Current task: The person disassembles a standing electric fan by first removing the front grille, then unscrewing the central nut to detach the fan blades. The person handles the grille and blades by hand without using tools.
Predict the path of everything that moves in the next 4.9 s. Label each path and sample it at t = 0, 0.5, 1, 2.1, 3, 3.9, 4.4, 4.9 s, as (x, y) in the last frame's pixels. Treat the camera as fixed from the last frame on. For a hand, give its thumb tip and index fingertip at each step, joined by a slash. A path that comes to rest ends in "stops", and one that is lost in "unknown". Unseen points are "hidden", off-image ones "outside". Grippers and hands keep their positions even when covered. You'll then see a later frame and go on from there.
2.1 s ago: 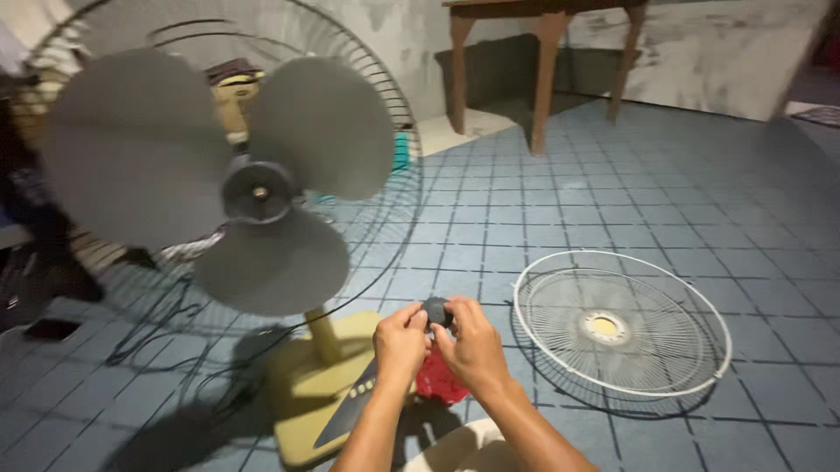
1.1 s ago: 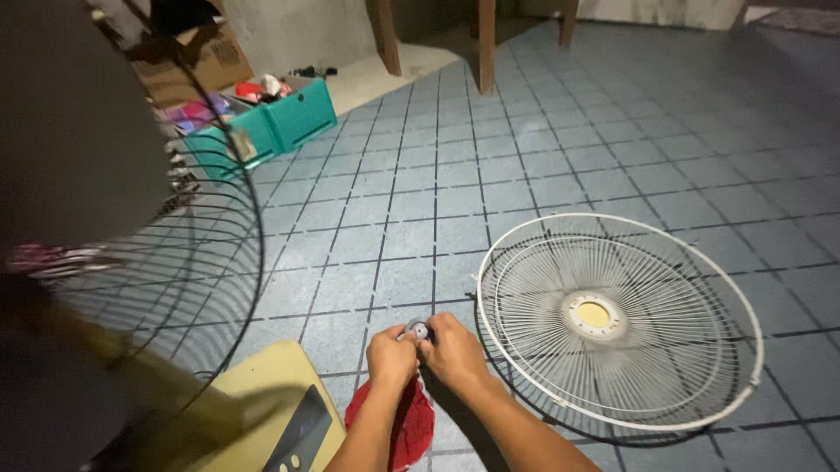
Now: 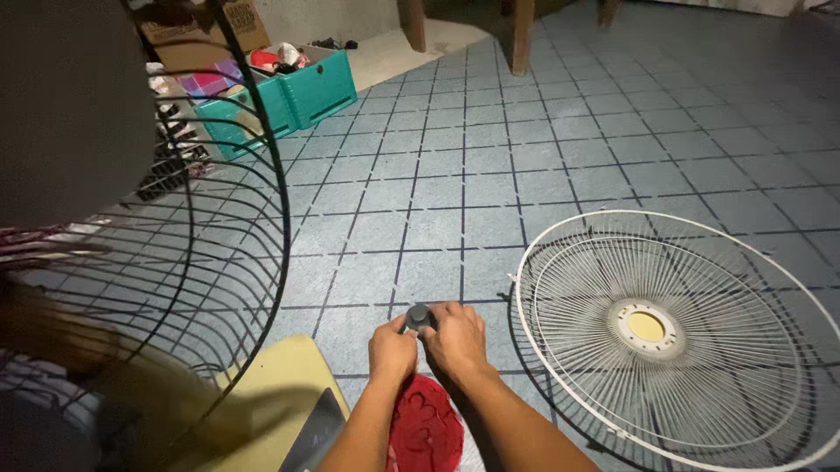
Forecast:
gray three-blade fan propeller: (46, 157) (46, 157) (46, 157) (46, 157) (46, 157) (94, 197) (86, 200) (103, 187)
left hand: (411, 329)/(407, 311) (403, 373)/(390, 342) outside/(281, 416) outside outside outside outside outside
right hand: (423, 330)/(432, 306) (412, 374)/(415, 334) outside/(314, 421) outside outside/(30, 214) outside/(8, 218) outside outside/(33, 212)

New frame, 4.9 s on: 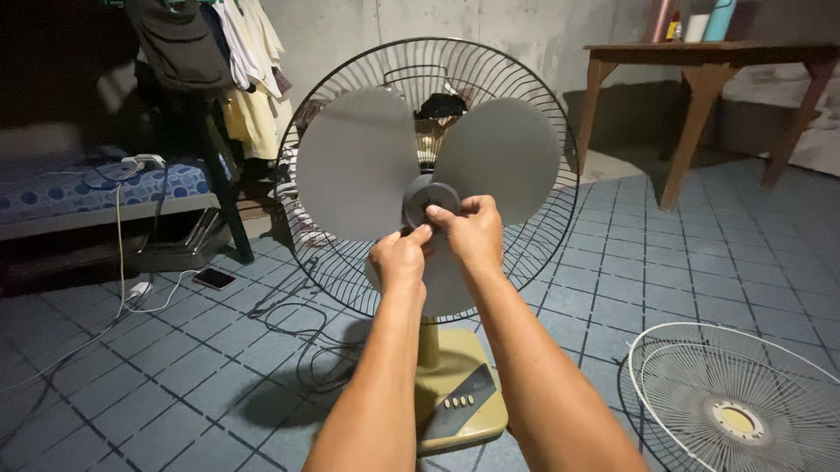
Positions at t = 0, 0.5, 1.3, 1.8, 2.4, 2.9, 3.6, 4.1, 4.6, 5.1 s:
gray three-blade fan propeller: (430, 206) (429, 210) (430, 215) (428, 210) (424, 212) (425, 216) (423, 219) (421, 220) (424, 221) (411, 216)
left hand: (427, 228)/(425, 232) (424, 229)/(423, 235) (421, 226)/(421, 242) (424, 215)/(416, 248) (423, 215)/(412, 249) (423, 217)/(408, 251) (418, 220)/(401, 254) (415, 222)/(411, 249) (422, 221)/(409, 253) (410, 216)/(402, 243)
right hand: (432, 211)/(463, 207) (429, 213)/(459, 209) (431, 217)/(455, 216) (436, 218)/(456, 217) (464, 228)/(445, 228) (461, 237)/(443, 223) (454, 228)/(436, 219) (457, 223)/(434, 218) (450, 232)/(427, 217) (437, 218)/(411, 203)

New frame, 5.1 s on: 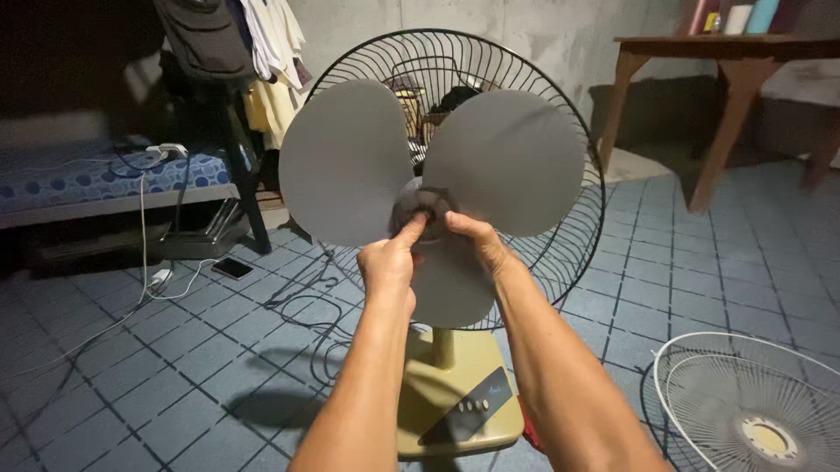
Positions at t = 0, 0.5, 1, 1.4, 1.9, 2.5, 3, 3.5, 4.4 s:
gray three-blade fan propeller: (424, 214) (439, 237) (465, 228) (465, 233) (476, 295) (556, 350) (608, 363) (637, 364) (730, 371)
left hand: (422, 215)/(414, 244) (436, 233)/(431, 257) (463, 229)/(446, 269) (459, 236)/(450, 279) (471, 299)/(469, 320) (550, 357)/(542, 380) (599, 370)/(589, 391) (628, 370)/(615, 391) (713, 376)/(695, 389)
right hand: (451, 219)/(424, 200) (468, 241)/(443, 242) (492, 259)/(493, 235) (496, 266)/(493, 251) (507, 329)/(502, 316) (579, 393)/(577, 380) (626, 408)/(623, 396) (655, 409)/(652, 396) (744, 417)/(748, 409)

